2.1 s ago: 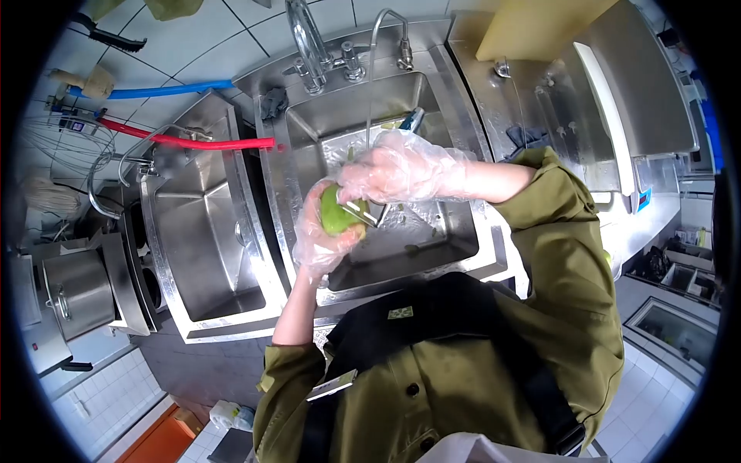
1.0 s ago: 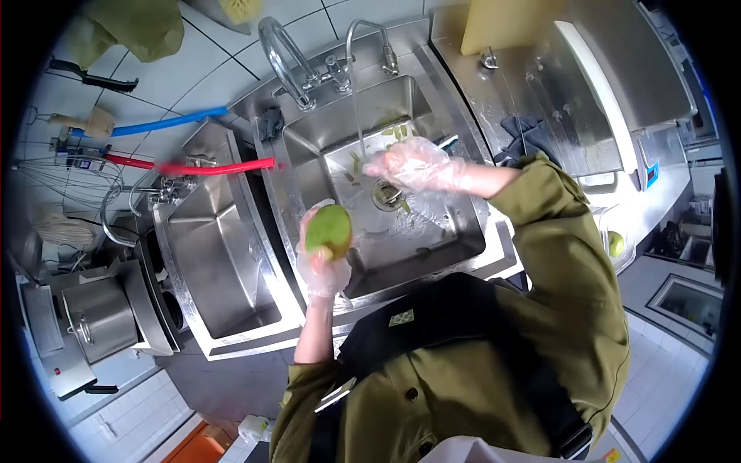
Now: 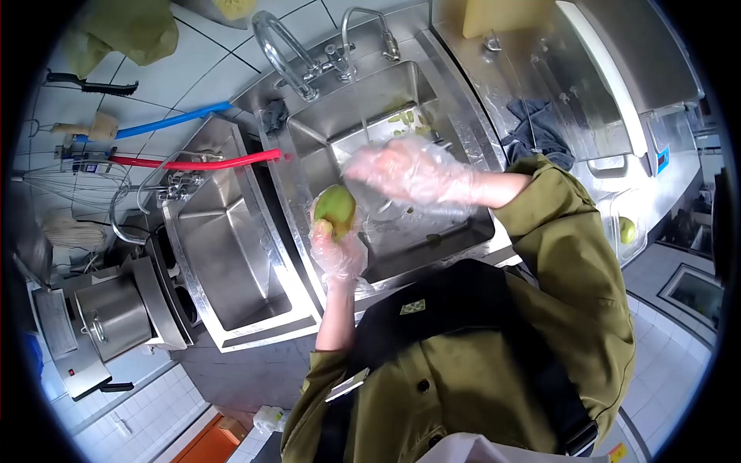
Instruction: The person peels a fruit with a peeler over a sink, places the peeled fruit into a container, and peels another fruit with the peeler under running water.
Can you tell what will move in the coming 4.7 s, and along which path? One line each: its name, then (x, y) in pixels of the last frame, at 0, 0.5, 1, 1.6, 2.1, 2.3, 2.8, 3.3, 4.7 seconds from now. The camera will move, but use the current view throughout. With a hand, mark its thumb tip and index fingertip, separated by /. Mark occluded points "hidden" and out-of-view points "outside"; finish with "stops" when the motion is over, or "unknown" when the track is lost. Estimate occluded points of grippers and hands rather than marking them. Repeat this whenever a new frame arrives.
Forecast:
green kiwi fruit: (335, 210) (351, 201) (364, 211) (375, 228) (407, 222) (396, 214) (383, 216) (364, 209) (360, 211)
metal peeler with blue handle: (399, 179) (400, 190) (407, 172) (421, 138) (423, 183) (436, 163) (427, 150) (385, 117) (417, 113)
left hand: (320, 223)/(327, 196) (336, 213)/(343, 180) (354, 208)/(348, 182) (360, 236)/(385, 197) (418, 252)/(410, 188) (412, 242)/(402, 193) (404, 237)/(390, 194) (379, 225)/(371, 189) (372, 220)/(349, 188)
right hand: (366, 182)/(365, 178) (377, 184)/(360, 168) (371, 185)/(377, 173) (384, 156)/(384, 145) (406, 187)/(382, 172) (400, 176)/(413, 166) (387, 172)/(401, 147) (379, 121)/(383, 119) (375, 139)/(383, 131)

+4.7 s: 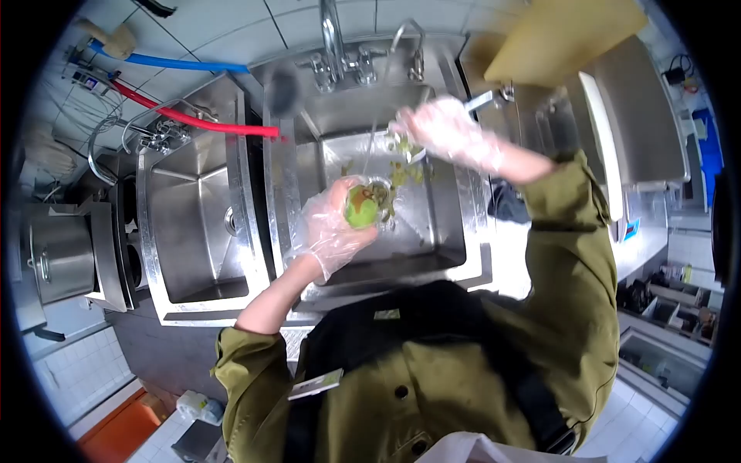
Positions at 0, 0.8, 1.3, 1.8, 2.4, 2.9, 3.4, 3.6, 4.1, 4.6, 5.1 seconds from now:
green kiwi fruit: (361, 207) (367, 190) (372, 205) (358, 192) (336, 187) (360, 198) (342, 179) (342, 182) (356, 182) (338, 161) (364, 191)
metal peeler with blue handle: (438, 132) (418, 174) (445, 118) (399, 174) (416, 117) (407, 131) (406, 150) (412, 141) (392, 141) (392, 182) (392, 175)
left hand: (371, 219)/(355, 182) (393, 208)/(369, 164) (388, 236)/(381, 195) (373, 214)/(355, 179) (356, 204)/(336, 169) (365, 214)/(354, 180) (357, 195)/(334, 164) (360, 195)/(335, 164) (370, 196)/(347, 156) (349, 163)/(327, 148) (366, 195)/(364, 163)
right hand: (393, 144)/(401, 140) (399, 163)/(392, 151) (417, 130)/(416, 124) (377, 160)/(375, 160) (387, 113)/(391, 107) (376, 139)/(380, 131) (377, 147)/(381, 143) (375, 142)/(384, 138) (364, 158)/(362, 145) (377, 186)/(364, 170) (371, 159)/(361, 152)

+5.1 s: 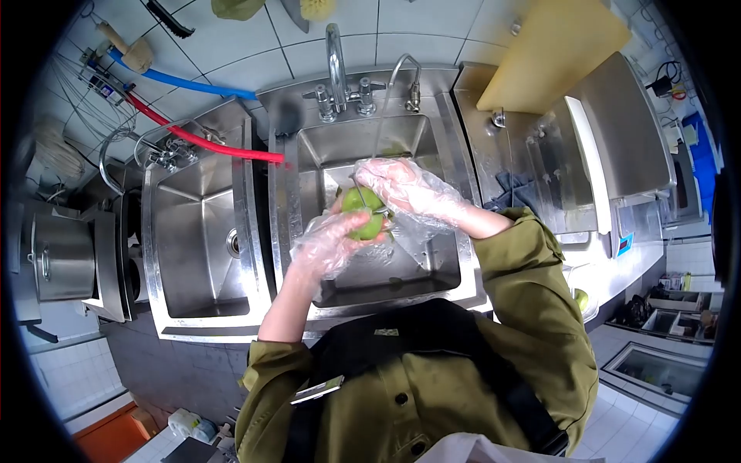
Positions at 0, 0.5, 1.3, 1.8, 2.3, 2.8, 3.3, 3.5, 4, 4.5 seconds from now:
green kiwi fruit: (364, 213) (362, 207) (357, 209) (365, 196) (389, 217) (362, 201) (360, 222) (358, 225) (370, 214) (367, 205)
metal peeler with blue handle: (389, 199) (415, 166) (432, 154) (398, 185) (400, 179) (395, 142) (425, 155) (404, 174) (393, 209) (409, 151)
left hand: (366, 216)/(364, 189) (380, 220)/(367, 195) (367, 220)/(357, 196) (383, 212)/(366, 174) (379, 208)/(383, 188) (379, 217)/(361, 188) (375, 240)/(361, 206) (373, 252)/(368, 213) (370, 215)/(367, 193) (383, 228)/(371, 189)
right hand: (370, 184)/(361, 178) (392, 170)/(388, 163) (405, 159)/(403, 154) (394, 187)/(380, 170) (397, 190)/(390, 175) (376, 140)/(380, 137) (397, 161)/(393, 156) (386, 175)/(381, 166) (400, 164)/(381, 161) (387, 171)/(376, 164)

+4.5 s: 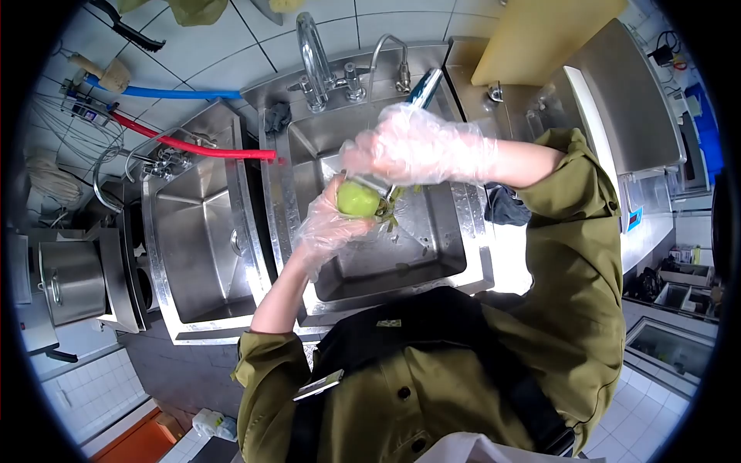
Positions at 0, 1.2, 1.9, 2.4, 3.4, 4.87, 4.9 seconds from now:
green kiwi fruit: (358, 199) (329, 217) (361, 142) (369, 163) (348, 175) (337, 180) (337, 180)
metal peeler with blue handle: (395, 139) (396, 109) (395, 144) (391, 147) (393, 234) hidden hidden
left hand: (376, 221)/(361, 181) (318, 229)/(347, 161) (350, 126)/(359, 128) (360, 145)/(365, 145) (337, 163)/(332, 164) (321, 175)/(315, 171) (320, 175)/(314, 171)
right hand: (372, 163)/(359, 157) (376, 107)/(371, 94) (387, 130)/(381, 131) (382, 154)/(381, 145) (392, 218)/(393, 215) (345, 190)/(344, 192) (345, 190)/(344, 193)

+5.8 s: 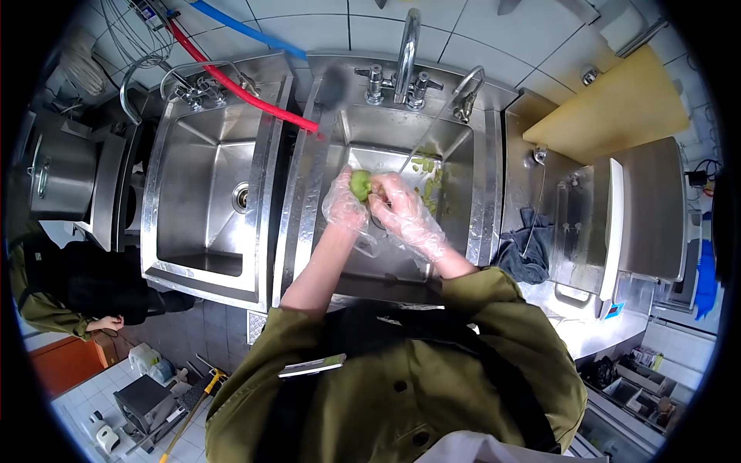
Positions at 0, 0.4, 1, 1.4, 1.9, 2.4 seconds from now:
green kiwi fruit: (361, 185) (369, 200) (376, 206) (385, 204) (366, 203) (374, 229)
left hand: (346, 166)/(358, 168) (365, 180)/(373, 181) (369, 188)/(378, 188) (379, 185)/(392, 186) (354, 186)/(368, 187) (375, 204)/(386, 213)
right hand: (374, 198)/(376, 184) (384, 216)/(380, 203) (390, 217)/(392, 203) (401, 201)/(401, 200) (401, 205)/(400, 183) (396, 237)/(393, 223)

